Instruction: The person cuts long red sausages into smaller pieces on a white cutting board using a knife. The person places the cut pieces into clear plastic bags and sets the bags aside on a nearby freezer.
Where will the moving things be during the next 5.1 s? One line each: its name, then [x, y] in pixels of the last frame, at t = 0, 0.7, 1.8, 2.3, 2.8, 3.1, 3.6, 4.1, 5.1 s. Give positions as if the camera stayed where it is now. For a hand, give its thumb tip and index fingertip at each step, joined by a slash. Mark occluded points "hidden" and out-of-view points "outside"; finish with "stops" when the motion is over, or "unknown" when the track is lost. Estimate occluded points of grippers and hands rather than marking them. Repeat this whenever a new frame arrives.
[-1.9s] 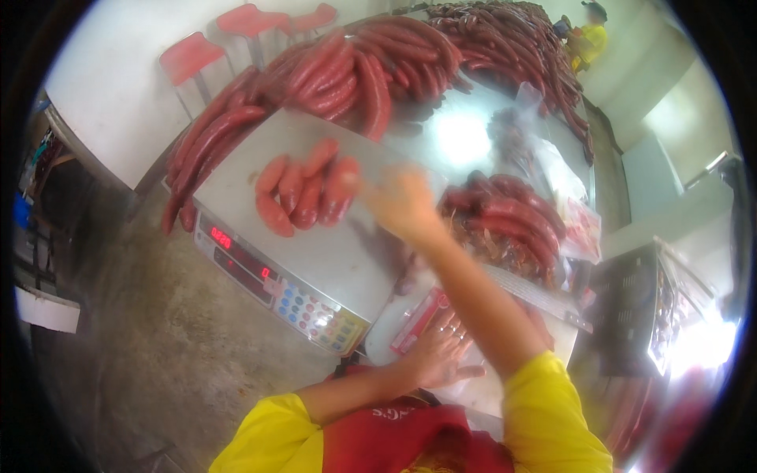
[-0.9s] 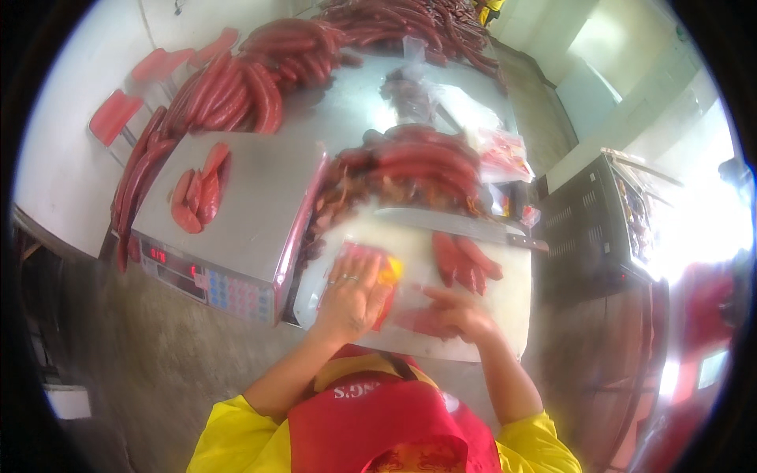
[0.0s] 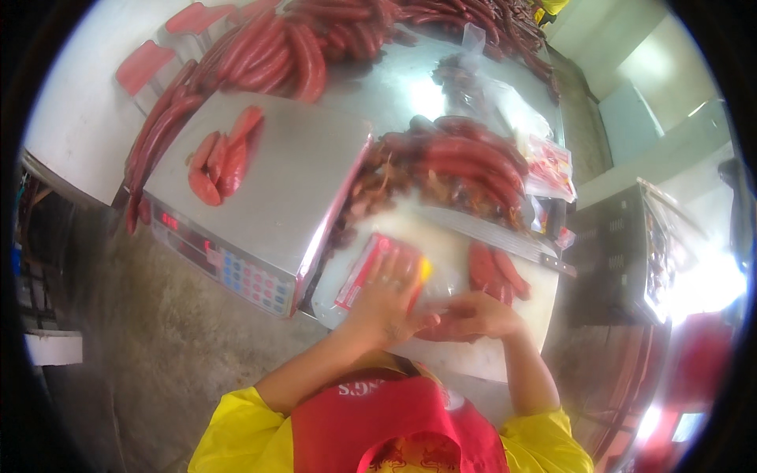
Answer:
clear plastic bag with red and yellow label: [388, 277] [393, 281] [401, 279] [400, 285] [388, 287] [394, 281] [392, 279] [385, 294] [393, 275]
red sausage slice: [246, 123] [246, 123] [289, 148] [299, 133] stops
red sausage slice: [233, 168] [233, 168] [233, 168] [235, 193] [318, 208] [470, 321] hidden hidden hidden
left hand: [440, 323]/[415, 258] [442, 323]/[441, 282] [458, 329]/[440, 275] [456, 328]/[443, 274] [433, 315]/[428, 282] [433, 313]/[431, 279] [451, 330]/[431, 268] [446, 345]/[442, 308] [446, 317]/[441, 270]
right hand: [449, 330]/[433, 303] [424, 313]/[416, 295] [300, 151]/[282, 139] [271, 199]/[265, 181] [345, 225]/[343, 207] [480, 330]/[482, 303] [437, 272]/[439, 268] [242, 164]/[251, 155] [439, 276]/[443, 286]

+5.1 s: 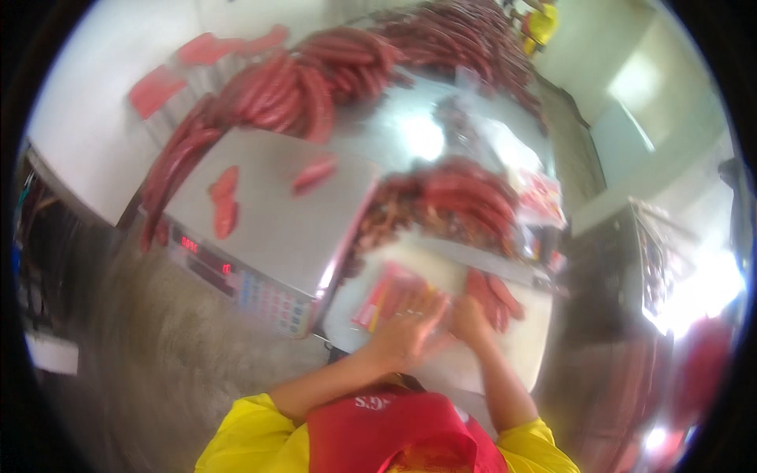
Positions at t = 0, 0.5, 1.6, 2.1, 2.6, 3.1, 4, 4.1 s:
red sausage slice: [315, 174] [315, 174] [315, 174] [315, 174] [315, 174] [315, 174] [435, 252] [459, 270]
red sausage slice: [225, 183] [225, 183] [225, 183] [221, 193] [469, 299] hidden hidden hidden
left hand: [447, 337]/[442, 294] [451, 339]/[426, 293] [451, 337]/[447, 303] [456, 347]/[459, 316] [453, 342]/[447, 306] [449, 327]/[445, 296] stops
right hand: [439, 301]/[444, 310] [239, 225]/[215, 211] [434, 327]/[441, 319] [240, 197]/[226, 185] [476, 308]/[476, 295] [429, 331]/[425, 326] [437, 254]/[434, 241] [462, 272]/[460, 260]

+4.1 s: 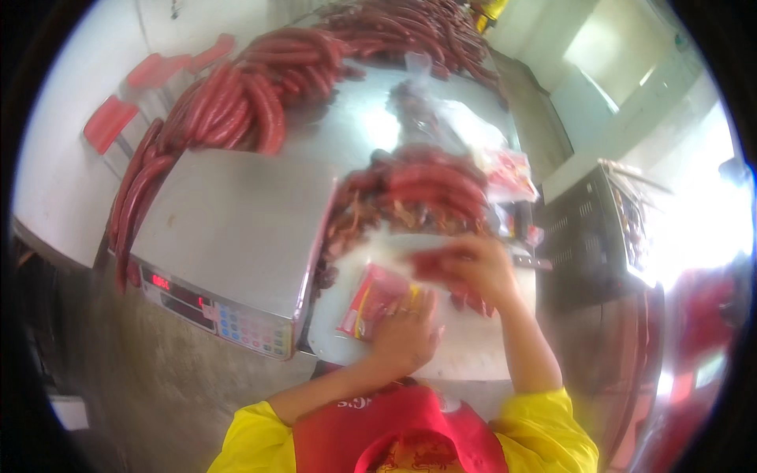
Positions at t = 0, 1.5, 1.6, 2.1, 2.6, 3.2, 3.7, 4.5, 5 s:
clear plastic bag with red and yellow label: [381, 304] [387, 305] [387, 306] [385, 301] [383, 301] [380, 293] [544, 394] [611, 332] [625, 250]
left hand: [439, 328]/[430, 289] [428, 320]/[425, 291] [429, 319]/[425, 288] [430, 323]/[416, 281] [429, 314]/[420, 282] [425, 301]/[426, 271] [524, 369]/[521, 356] [609, 334]/[609, 330] [605, 236]/[599, 232]
right hand: [438, 262]/[434, 249] [409, 320]/[403, 311] [401, 315]/[400, 311] [459, 337]/[463, 316] [417, 311]/[416, 298] [409, 360]/[396, 334] [560, 420]/[556, 417] [619, 331]/[614, 324] [634, 242]/[632, 244]

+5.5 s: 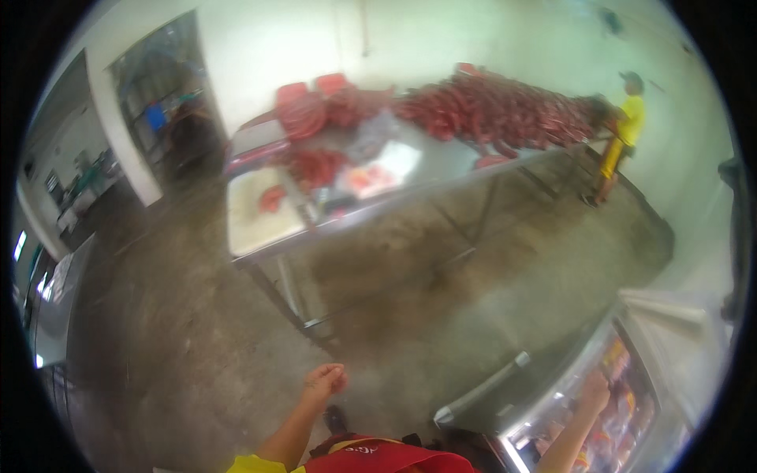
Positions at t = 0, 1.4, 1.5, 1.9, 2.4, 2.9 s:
long knife with wooden handle: [302, 203] [300, 189] [299, 187] [273, 193] [272, 195] [259, 222]
bunch of sausage slices: [271, 199] [262, 203] [261, 199] [239, 134] [237, 138] [235, 142]
left hand: [338, 368]/[341, 367] [260, 215]/[274, 207] [259, 208]/[272, 202] [240, 147]/[247, 136] [300, 157]/[311, 151] [287, 163]/[300, 156]
right hand: [605, 373]/[602, 364] [299, 245]/[315, 227] [289, 245]/[306, 230] [250, 235]/[256, 240] [236, 237]/[239, 239] [228, 256]/[231, 257]

